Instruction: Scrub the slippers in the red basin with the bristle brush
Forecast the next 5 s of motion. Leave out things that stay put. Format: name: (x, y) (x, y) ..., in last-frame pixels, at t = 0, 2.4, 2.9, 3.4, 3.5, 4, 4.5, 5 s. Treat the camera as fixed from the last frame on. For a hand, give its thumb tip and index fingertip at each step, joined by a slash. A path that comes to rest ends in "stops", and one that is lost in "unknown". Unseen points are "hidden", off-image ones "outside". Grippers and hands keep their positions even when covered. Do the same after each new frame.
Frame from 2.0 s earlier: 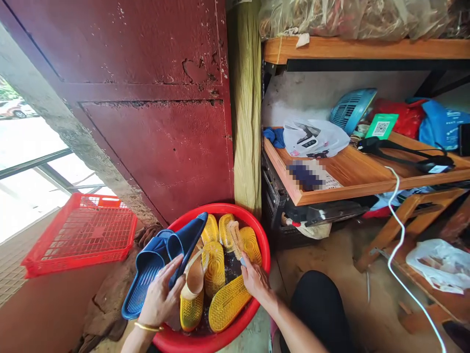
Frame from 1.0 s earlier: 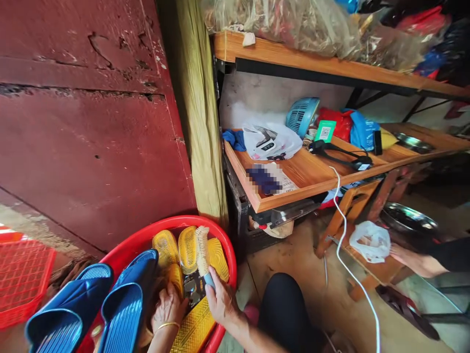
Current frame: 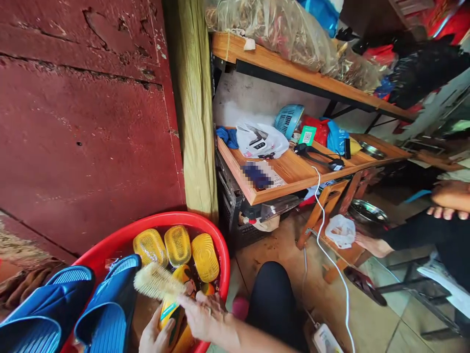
bristle brush with blue handle: (160, 284) hidden (170, 305) (151, 299) (202, 249) (208, 250) (211, 249) (212, 248)
small yellow slipper with teal trim: (175, 304) (166, 292) (168, 289) (171, 295) (172, 296) (182, 286) (190, 285) (183, 271)
left hand: (175, 317)/(174, 306) (165, 303)/(158, 293) (160, 304)/(163, 295) unknown

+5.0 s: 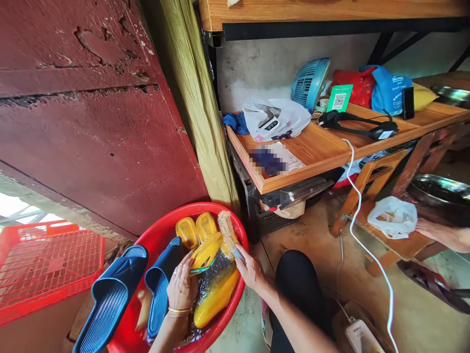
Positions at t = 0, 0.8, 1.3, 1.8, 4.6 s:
bristle brush with blue handle: (229, 235) (228, 237) (227, 235) (226, 237) (216, 259)
small yellow slipper with teal trim: (205, 254) (169, 264) (142, 272) stops
yellow slipper with green dinosaur: (217, 297) (217, 297) (217, 297) (222, 287) hidden
right hand: (238, 260)/(235, 245) (238, 261)/(235, 246) (237, 260)/(235, 246) (237, 261)/(233, 248) (229, 280)/(224, 267)

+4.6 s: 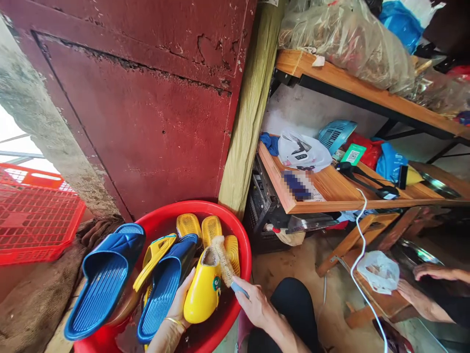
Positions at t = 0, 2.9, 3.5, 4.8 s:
bristle brush with blue handle: (226, 265) (207, 277) (220, 285) (237, 262)
yellow slipper with green dinosaur: hidden (198, 263) (202, 261) (153, 273)
right hand: (239, 291)/(232, 275) (217, 293)/(206, 281) (246, 297)/(237, 297) (245, 287)/(239, 273)

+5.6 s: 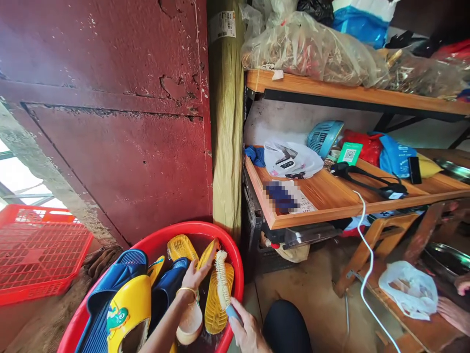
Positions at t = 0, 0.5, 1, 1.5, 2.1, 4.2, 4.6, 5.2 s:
bristle brush with blue handle: (224, 283) (228, 283) (231, 291) (213, 321) (207, 285) (215, 295) (199, 295) (203, 261)
yellow slipper with blue insole and white edge: (207, 257) (188, 293) (194, 316) (197, 304) (199, 284) hidden hidden (196, 290)
left hand: (210, 269)/(202, 262) (173, 304)/(183, 298) (183, 326)/(185, 325) (186, 318)/(192, 310) (200, 297)/(202, 302) unknown
right hand: (229, 316)/(228, 302) (232, 319)/(230, 301) (237, 321)/(234, 303) outside/(222, 341) (214, 299)/(211, 296) (231, 316)/(220, 312) (226, 321)/(212, 301) (220, 289)/(215, 271)

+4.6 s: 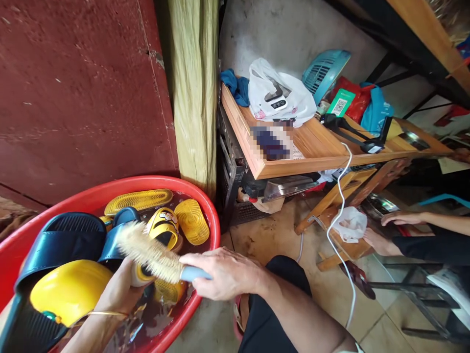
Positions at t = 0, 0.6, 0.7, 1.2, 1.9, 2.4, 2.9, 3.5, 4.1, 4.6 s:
bristle brush with blue handle: (158, 257) (166, 217) (168, 214) (167, 239) (163, 246) (173, 228) (182, 222) (182, 222) (183, 212) (164, 213)
yellow slipper with blue insole and white edge: hidden (158, 250) (158, 245) (152, 248) (162, 248) (158, 244) (157, 241) (159, 240) (146, 241) (126, 241)
right hand: (198, 278)/(179, 260) (191, 244)/(183, 227) (193, 242)/(186, 223) (193, 267)/(181, 246) (187, 279)/(180, 253) (182, 265)/(180, 246) (190, 250)/(189, 232) (191, 251)/(188, 236) (193, 237)/(192, 221) (176, 247)/(172, 227)

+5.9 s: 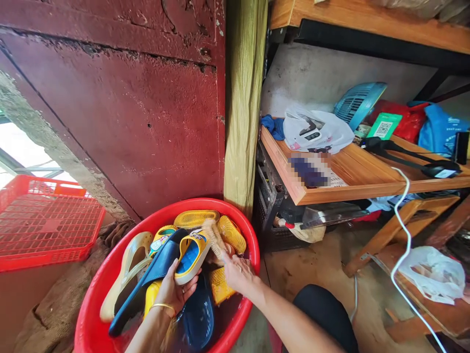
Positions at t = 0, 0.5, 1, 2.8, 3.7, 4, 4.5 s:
bristle brush with blue handle: (216, 239) (221, 238) (226, 237) (233, 235) (236, 244) (241, 224) (228, 248)
yellow slipper with blue insole and white edge: (192, 255) (197, 257) (198, 259) hidden (116, 280) stops
small peach slipper: hidden hidden hidden (215, 249) (214, 245) (221, 238) (212, 295)
left hand: (185, 261)/(196, 266) (189, 262)/(199, 269) (193, 266)/(193, 274) unknown

